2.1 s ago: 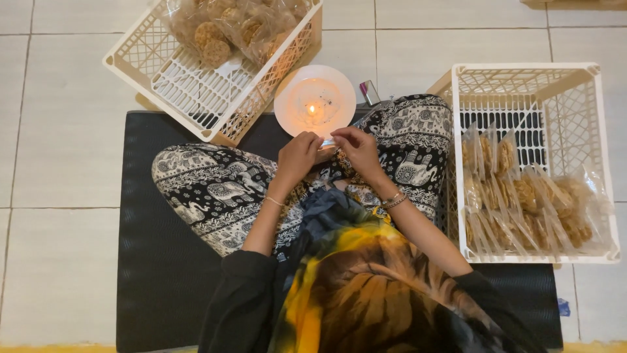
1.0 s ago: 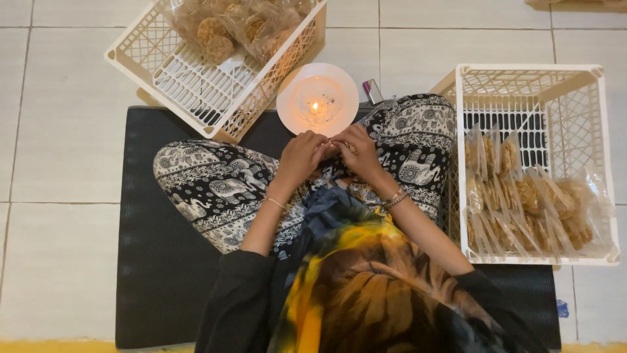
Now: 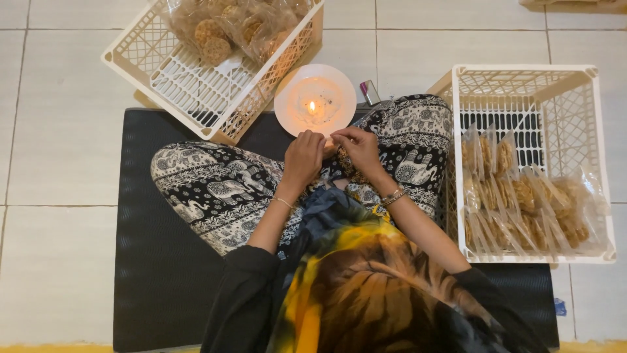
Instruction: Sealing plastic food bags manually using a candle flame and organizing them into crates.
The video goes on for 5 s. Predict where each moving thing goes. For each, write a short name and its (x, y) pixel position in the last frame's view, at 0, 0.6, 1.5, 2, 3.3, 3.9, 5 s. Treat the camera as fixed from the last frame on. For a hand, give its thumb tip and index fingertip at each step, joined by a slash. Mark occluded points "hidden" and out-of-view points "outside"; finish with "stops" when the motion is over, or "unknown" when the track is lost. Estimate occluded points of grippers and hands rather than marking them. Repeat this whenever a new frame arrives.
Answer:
clear plastic bag of round crackers: (330, 150) (331, 148) (325, 152) (317, 155) (316, 140) (315, 134) (307, 135)
left hand: (327, 141)/(322, 142) (329, 140)/(323, 142) (320, 141)/(314, 147) (303, 142)/(300, 150) (311, 122)/(305, 128) (313, 122)/(308, 123) (284, 120)/(281, 123)
right hand: (332, 137)/(330, 135) (338, 132)/(333, 132) (334, 135)/(327, 137) (335, 134)/(328, 137) (320, 123)/(319, 123) (316, 116)/(317, 115) (321, 110)/(319, 113)

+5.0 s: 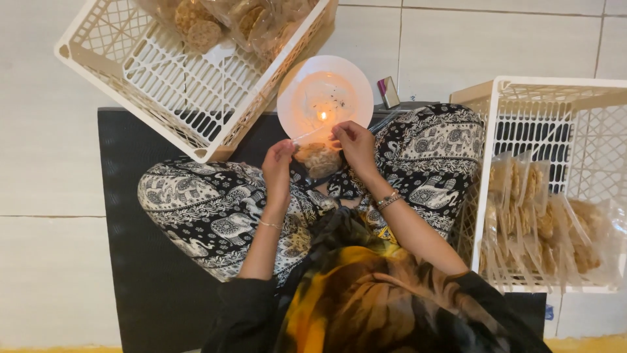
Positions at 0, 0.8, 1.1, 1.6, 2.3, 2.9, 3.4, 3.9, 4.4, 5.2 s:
left hand: (293, 144)/(288, 141) (273, 129)/(280, 137) (274, 131)/(279, 138) (276, 129)/(280, 136) (279, 128)/(283, 135) (283, 125)/(288, 133) (290, 127)/(291, 132) (287, 127)/(289, 133) (290, 127)/(292, 132) (292, 124)/(295, 132)
right hand: (335, 127)/(332, 129) (323, 124)/(321, 129) (321, 123)/(320, 128) (322, 122)/(319, 128) (324, 122)/(322, 127) (330, 123)/(327, 127) (335, 124)/(331, 128) (333, 122)/(329, 128) (339, 123)/(335, 128) (334, 122)/(334, 124)

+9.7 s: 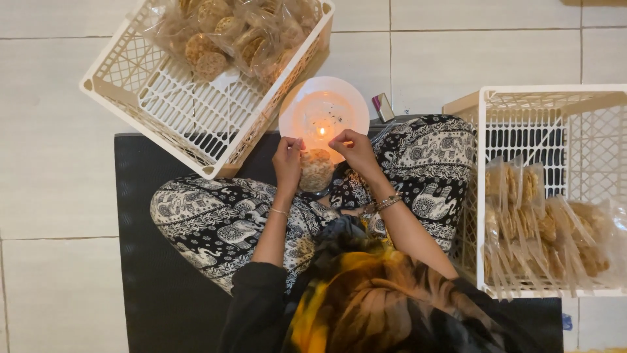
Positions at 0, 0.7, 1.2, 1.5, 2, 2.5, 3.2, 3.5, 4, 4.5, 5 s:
left hand: (299, 138)/(301, 145) (295, 137)/(297, 145) (288, 135)/(292, 145) (290, 134)/(294, 143) (292, 133)/(294, 141) (295, 134)/(296, 140) (299, 134)/(300, 140) (296, 137)/(299, 144) (304, 136)/(307, 143) (317, 143)/(317, 148) (316, 142)/(315, 145)
right hand: (326, 144)/(329, 141) (330, 143)/(332, 140) (330, 137)/(327, 144) (326, 137)/(325, 142) (328, 136)/(326, 139) (330, 135)/(329, 138) (332, 138)/(333, 140) (337, 138)/(336, 144) (334, 144)/(335, 143) (329, 152)/(333, 143) (326, 146)/(329, 142)

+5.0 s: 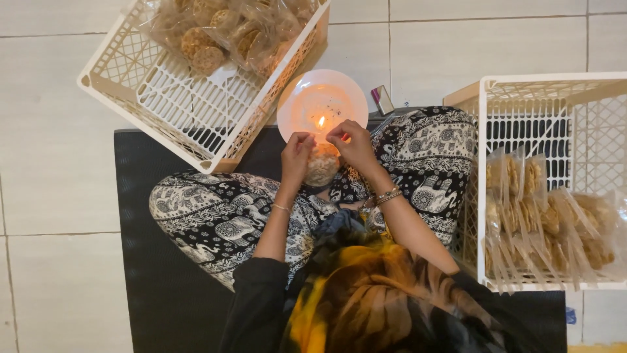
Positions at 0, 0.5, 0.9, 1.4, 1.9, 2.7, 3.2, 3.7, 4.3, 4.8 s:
clear plastic bag of round crackers: (321, 164) (317, 165) (317, 161) (316, 160) (315, 157) stops
left hand: (314, 135)/(313, 138) (297, 134)/(301, 138) (297, 132)/(299, 133) (293, 130)/(294, 132) (294, 128)/(297, 132) (297, 129)/(297, 133) (291, 133)/(293, 137) (291, 131)/(293, 135) (292, 128)/(295, 134) (288, 131)/(290, 136)
right hand: (324, 139)/(327, 135) (335, 138)/(335, 138) (335, 134)/(333, 137) (330, 132)/(326, 133) (332, 131)/(329, 129) (334, 132)/(329, 133) (335, 133)/(330, 132) (332, 128)/(328, 136) stops

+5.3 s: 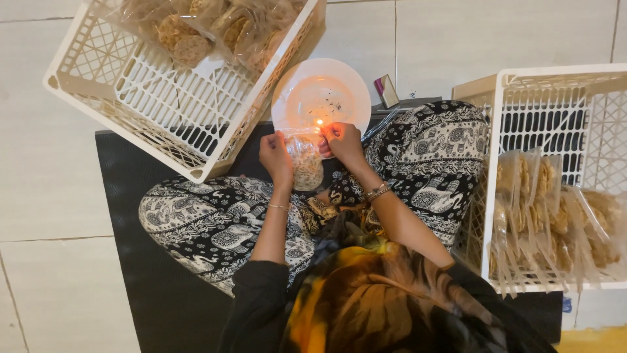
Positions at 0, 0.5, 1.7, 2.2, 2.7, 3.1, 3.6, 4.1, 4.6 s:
clear plastic bag of round crackers: (306, 161) (305, 162) (307, 163) (313, 168) (317, 170) (319, 171) (314, 167) (316, 165) (319, 171)
left hand: (279, 133)/(282, 138) (276, 134)/(279, 138) (284, 136)/(287, 141) (293, 138)/(295, 141) (300, 137)/(304, 143) (303, 138)/(307, 144) (296, 136)/(300, 141) (294, 132)/(297, 135) (298, 136)/(300, 141)
right hand: (323, 131)/(319, 137) (315, 133)/(313, 136) (325, 136)/(326, 138) (331, 142)/(332, 142) (326, 148)/(326, 141) (321, 147)/(324, 142) (324, 148)/(325, 146) (330, 136)/(328, 139) (327, 138)/(325, 143)

